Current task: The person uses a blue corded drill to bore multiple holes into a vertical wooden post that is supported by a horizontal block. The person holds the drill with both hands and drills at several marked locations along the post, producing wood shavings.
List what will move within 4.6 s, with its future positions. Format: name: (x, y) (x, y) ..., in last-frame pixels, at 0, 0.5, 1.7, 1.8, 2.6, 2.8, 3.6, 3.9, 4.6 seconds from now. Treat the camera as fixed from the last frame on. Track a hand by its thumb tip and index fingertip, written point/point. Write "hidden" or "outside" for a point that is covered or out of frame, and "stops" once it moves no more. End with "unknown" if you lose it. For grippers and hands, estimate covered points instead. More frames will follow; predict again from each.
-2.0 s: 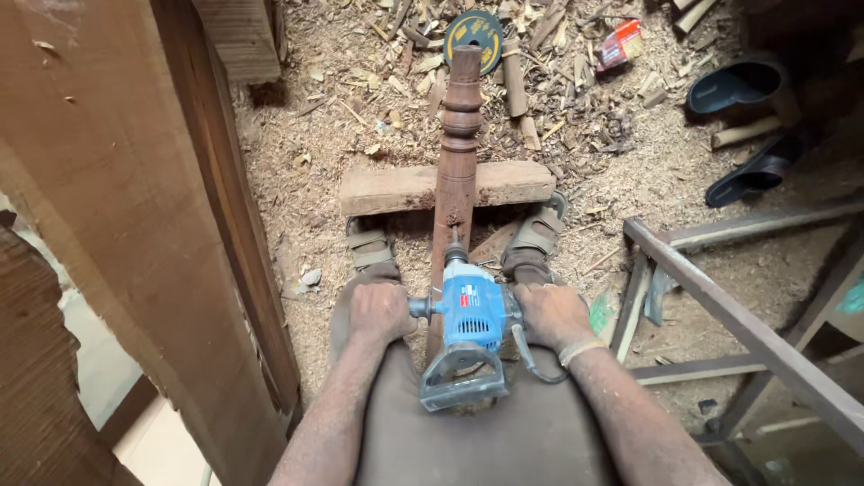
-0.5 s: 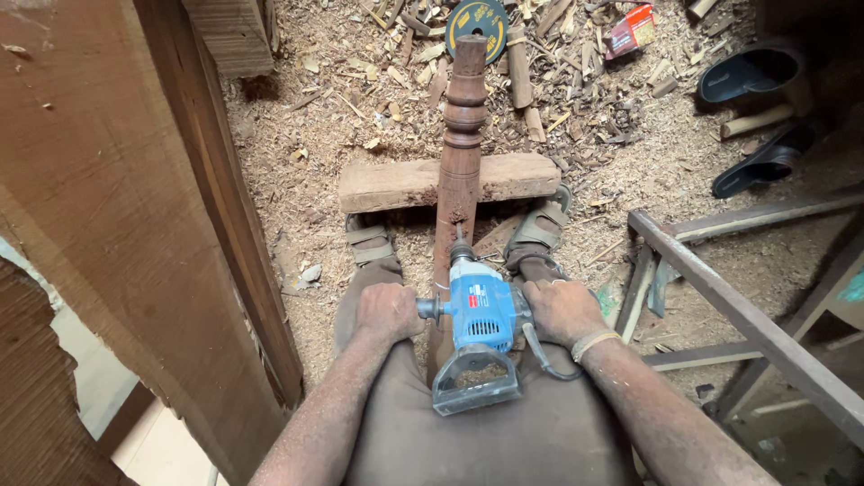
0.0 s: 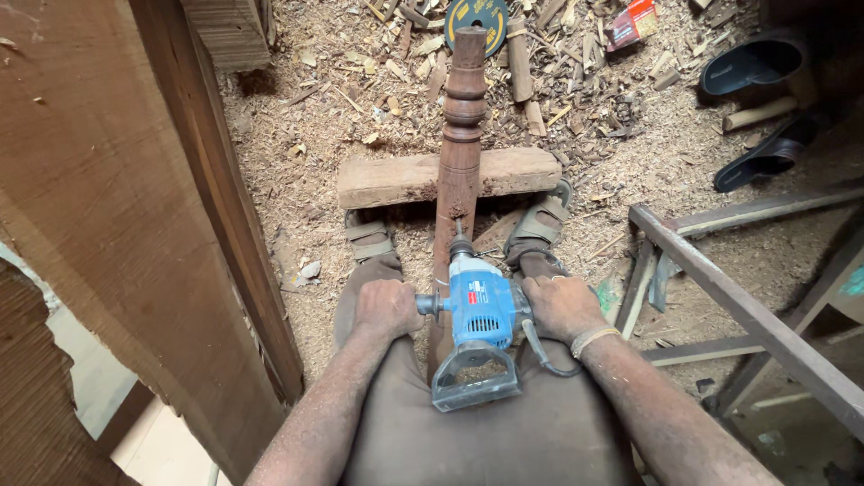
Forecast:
right hand: (530, 312)/(535, 291) (527, 313)/(533, 291) (528, 323)/(537, 296) (526, 338)/(538, 308) (521, 314)/(526, 289) (523, 311)/(528, 289) (522, 300)/(520, 281) (523, 305)/(527, 285) (523, 309)/(530, 284)

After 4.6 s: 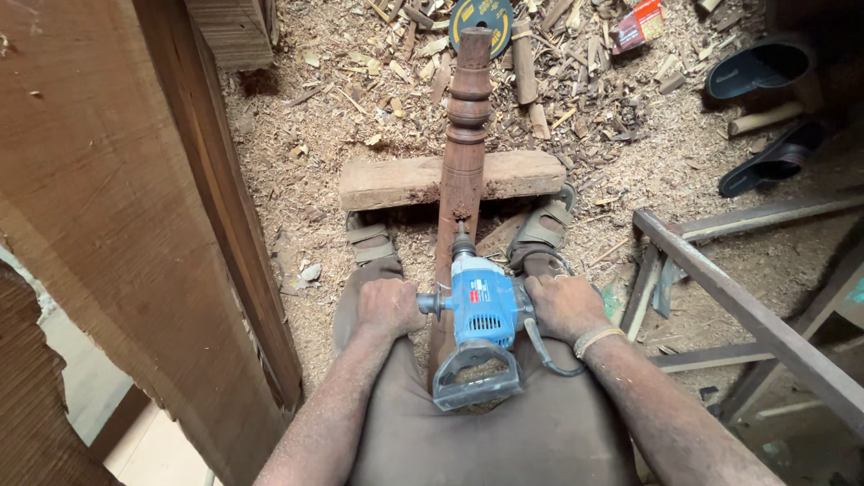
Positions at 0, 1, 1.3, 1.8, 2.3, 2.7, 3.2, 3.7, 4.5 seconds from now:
blue corded drill: (482, 309) (479, 301) (481, 295) (478, 308) (474, 355) (468, 432) outside outside (470, 456)
left hand: (415, 306)/(408, 300) (413, 297)/(407, 294) (418, 289)/(409, 289) (409, 308)/(405, 301) (406, 347)/(395, 344) (393, 416)/(390, 408) (405, 485)/(397, 471) (413, 474)/(408, 470) (403, 450)/(401, 442)
right hand: (530, 315)/(537, 290) (531, 300)/(535, 283) (525, 305)/(534, 279) (524, 322)/(535, 293) (523, 372)/(532, 336) (523, 452)/(527, 413) outside/(521, 455) outside/(520, 465) (509, 465)/(508, 428)

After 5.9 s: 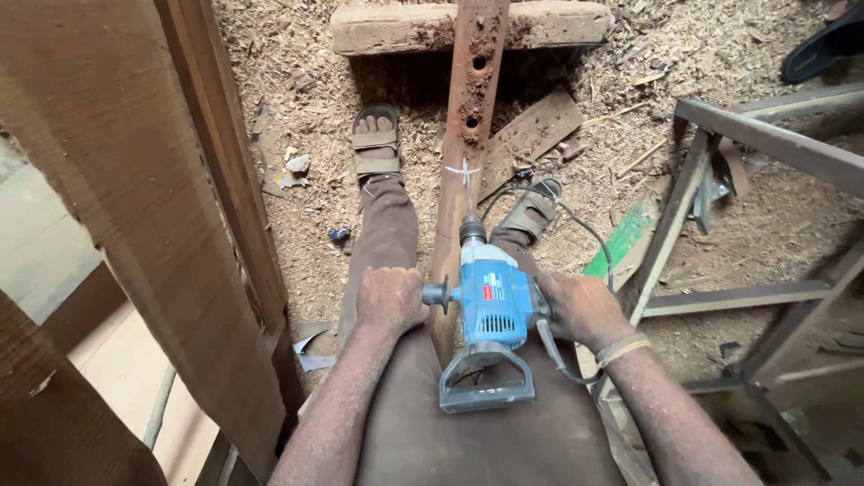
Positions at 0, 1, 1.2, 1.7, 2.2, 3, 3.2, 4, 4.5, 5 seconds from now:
blue corded drill: (493, 308) (509, 294) (509, 298) (508, 297) (506, 300) (505, 299) (503, 299) (486, 303) stops
left hand: (416, 297)/(414, 291) (436, 288)/(422, 282) (438, 293)/(427, 284) (428, 287)/(425, 283) (429, 287)/(424, 283) (430, 289)/(421, 283) (424, 288)/(420, 281) (415, 284)/(409, 280) stops
right hand: (542, 324)/(545, 283) (553, 299)/(554, 266) (554, 310)/(554, 276) (549, 309)/(551, 277) (549, 313)/(546, 276) (546, 310)/(549, 282) (543, 313)/(546, 280) (540, 311)/(542, 295) (549, 293)/(548, 283) (548, 290)/(550, 282)

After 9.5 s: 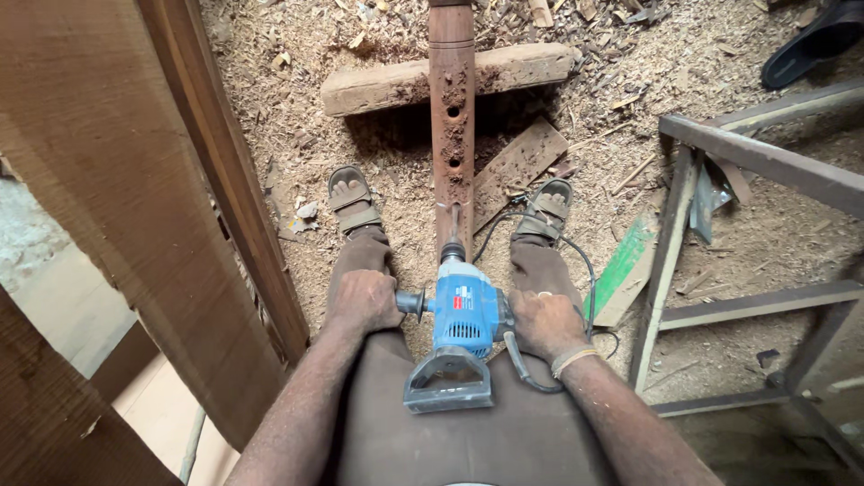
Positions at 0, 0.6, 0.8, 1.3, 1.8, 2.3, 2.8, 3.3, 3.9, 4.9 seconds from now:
blue corded drill: (464, 316) (465, 315) (465, 314) (465, 315) (464, 316) (465, 312) (468, 287) (453, 271) (458, 279) (463, 301)
left hand: (386, 306)/(385, 301) (390, 306)/(385, 299) (390, 306)/(385, 299) (391, 303)/(386, 296) (388, 301)/(385, 295) (390, 300)/(384, 295) (393, 277)/(386, 272) (397, 251)/(395, 246) (404, 285)/(406, 281) (406, 298)/(404, 291)
right hand: (517, 319)/(522, 308) (517, 321)/(521, 307) (519, 320)/(523, 306) (517, 316)/(521, 303) (517, 325)/(520, 315) (515, 325)/(523, 308) (522, 278)/(525, 277) (527, 216)/(534, 208) (514, 289)/(526, 277) (514, 311)/(524, 292)

